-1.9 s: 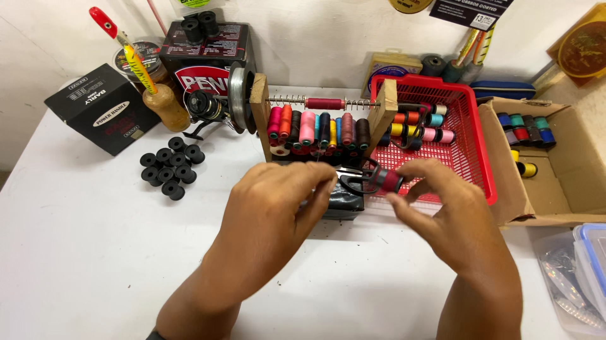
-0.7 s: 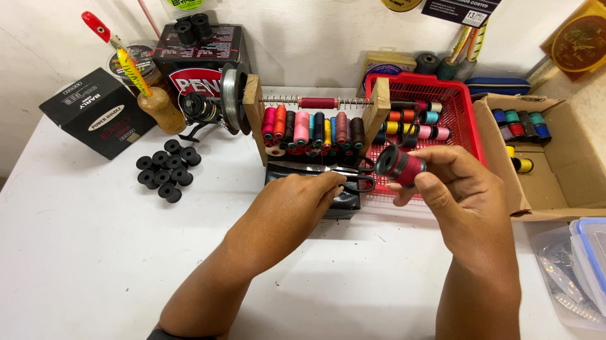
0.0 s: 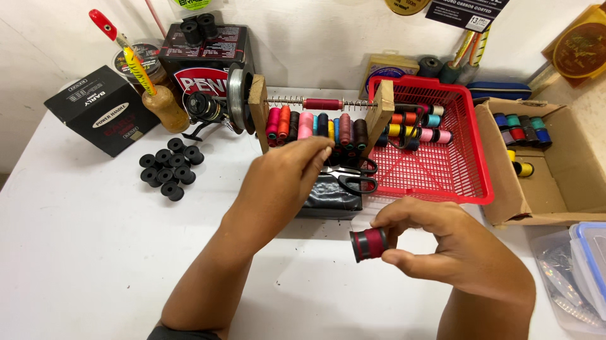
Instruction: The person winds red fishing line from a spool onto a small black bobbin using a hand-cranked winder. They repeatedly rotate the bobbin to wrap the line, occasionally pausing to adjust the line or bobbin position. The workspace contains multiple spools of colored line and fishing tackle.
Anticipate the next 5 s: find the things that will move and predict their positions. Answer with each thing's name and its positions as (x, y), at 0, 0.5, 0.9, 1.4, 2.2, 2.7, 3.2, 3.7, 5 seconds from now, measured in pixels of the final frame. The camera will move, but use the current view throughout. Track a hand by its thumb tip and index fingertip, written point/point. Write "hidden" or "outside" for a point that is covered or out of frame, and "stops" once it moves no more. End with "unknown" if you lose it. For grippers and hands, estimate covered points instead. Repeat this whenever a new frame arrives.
black bobbin wound with red line: (369, 244) (393, 169) (410, 154) (421, 159) (371, 242) (383, 181) (407, 155) stops
left hand: (326, 153)/(330, 149) (325, 200)/(328, 196) (327, 212)/(321, 213) (340, 198)/(338, 189) (332, 178)/(335, 174) (321, 181)/(319, 180) (335, 207)/(326, 209) (336, 196)/(329, 203) (341, 184)/(335, 191)
right hand: (383, 258)/(376, 233) (396, 190)/(405, 166) (408, 177)/(430, 152) (435, 173)/(441, 155) (385, 258)/(378, 236) (384, 203)/(391, 176) (404, 179)/(424, 156) (427, 174)/(434, 154) (414, 180)/(429, 145)

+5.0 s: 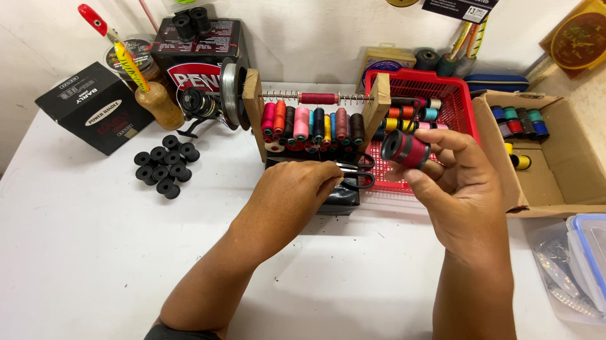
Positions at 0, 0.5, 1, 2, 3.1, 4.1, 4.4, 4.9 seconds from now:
black bobbin wound with red line: (406, 150) (406, 144) (404, 143) (362, 214) (410, 149) (367, 207) (391, 156) (407, 145)
left hand: (337, 179)/(330, 186) (337, 185)/(333, 190) (341, 188)/(338, 192) (328, 159)/(329, 158) (339, 205)/(338, 181) (312, 162)/(318, 156) (322, 196)/(320, 195) (330, 196)/(319, 200)
right hand: (410, 173)/(425, 138) (418, 153)/(416, 134) (424, 141)/(420, 137) (380, 217)/(369, 201) (423, 159)/(427, 146) (374, 221)/(373, 206) (393, 174)/(407, 158) (415, 159)/(430, 142)

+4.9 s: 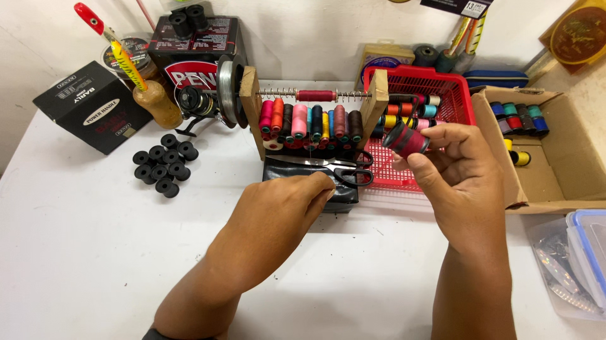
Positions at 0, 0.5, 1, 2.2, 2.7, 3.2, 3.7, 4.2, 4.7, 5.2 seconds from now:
black bobbin wound with red line: (406, 142) (394, 157) (361, 228) (417, 139) (420, 134) (430, 129) (423, 145) (398, 177) (359, 230) (394, 155)
left hand: (328, 194)/(317, 198) (330, 175)/(327, 182) (318, 142)/(320, 142) (337, 198)/(329, 200) (338, 200)/(333, 197) (338, 198)/(335, 198) (339, 182)/(330, 185) (334, 174)/(329, 176) (315, 147)/(313, 147) (329, 196)/(324, 199)
right hand: (414, 156)/(429, 139) (413, 170)/(415, 150) (378, 242)/(372, 216) (418, 158)/(439, 133) (423, 146)/(431, 135) (427, 150)/(453, 127) (445, 154)/(440, 140) (422, 184)/(413, 167) (373, 243)/(370, 220) (394, 177)/(409, 153)

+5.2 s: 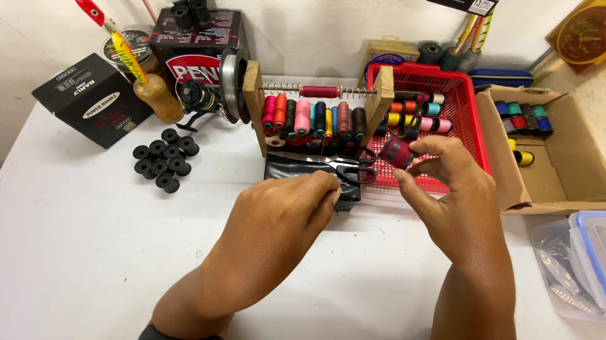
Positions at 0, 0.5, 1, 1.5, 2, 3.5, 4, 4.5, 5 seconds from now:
black bobbin wound with red line: (399, 153) (410, 147) (394, 173) (364, 232) (391, 161) (386, 185) (375, 182) (399, 153) (408, 151)
left hand: (332, 193)/(327, 197) (338, 186)/(328, 191) (343, 178)/(335, 180) (329, 151)/(332, 148) (330, 184)/(330, 179) (346, 171)/(346, 171) (319, 154)/(324, 153) (337, 182)/(334, 185) (351, 177)/(350, 177)
right hand: (398, 175)/(414, 151) (411, 165)/(430, 145) (410, 187)/(409, 164) (377, 247)/(373, 223) (392, 183)/(404, 159) (405, 198)/(398, 176) (379, 203)/(382, 179) (400, 176)/(414, 153) (424, 155)/(426, 150)

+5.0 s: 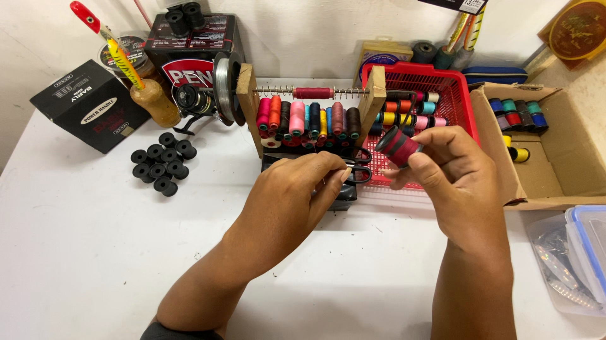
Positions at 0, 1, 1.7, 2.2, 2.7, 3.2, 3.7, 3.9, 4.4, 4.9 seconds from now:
black bobbin wound with red line: (400, 148) (382, 153) (369, 157) stops
left hand: (342, 175)/(341, 176) (359, 173)/(352, 137) (357, 165)/(355, 147) (354, 163)/(357, 154) (357, 170)/(358, 147) (354, 163)/(360, 144) (356, 163)/(359, 150) (356, 166)/(363, 141) (359, 170)/(362, 148) (358, 177)/(364, 139)
right hand: (415, 152)/(417, 147) (406, 148)/(381, 154) (355, 175)/(385, 135) (368, 176)/(370, 144) (374, 177)/(372, 146) (373, 173)/(373, 142) (370, 172)/(368, 141) (375, 173)/(374, 139) (373, 182)/(376, 143) (377, 176)/(373, 146)

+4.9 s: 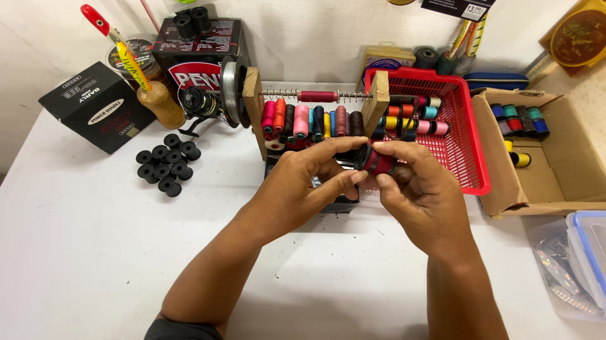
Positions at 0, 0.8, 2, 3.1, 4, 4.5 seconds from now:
left hand: (362, 179)/(369, 142) (357, 178)/(363, 143) (360, 179)/(366, 142) (356, 172)/(354, 174) (363, 172)/(362, 145) (364, 171)/(363, 152)
right hand: (381, 178)/(377, 149) (382, 175)/(378, 143) (380, 180)/(376, 151) (380, 172)/(382, 144) (381, 173)/(384, 136) (376, 183)/(382, 142)

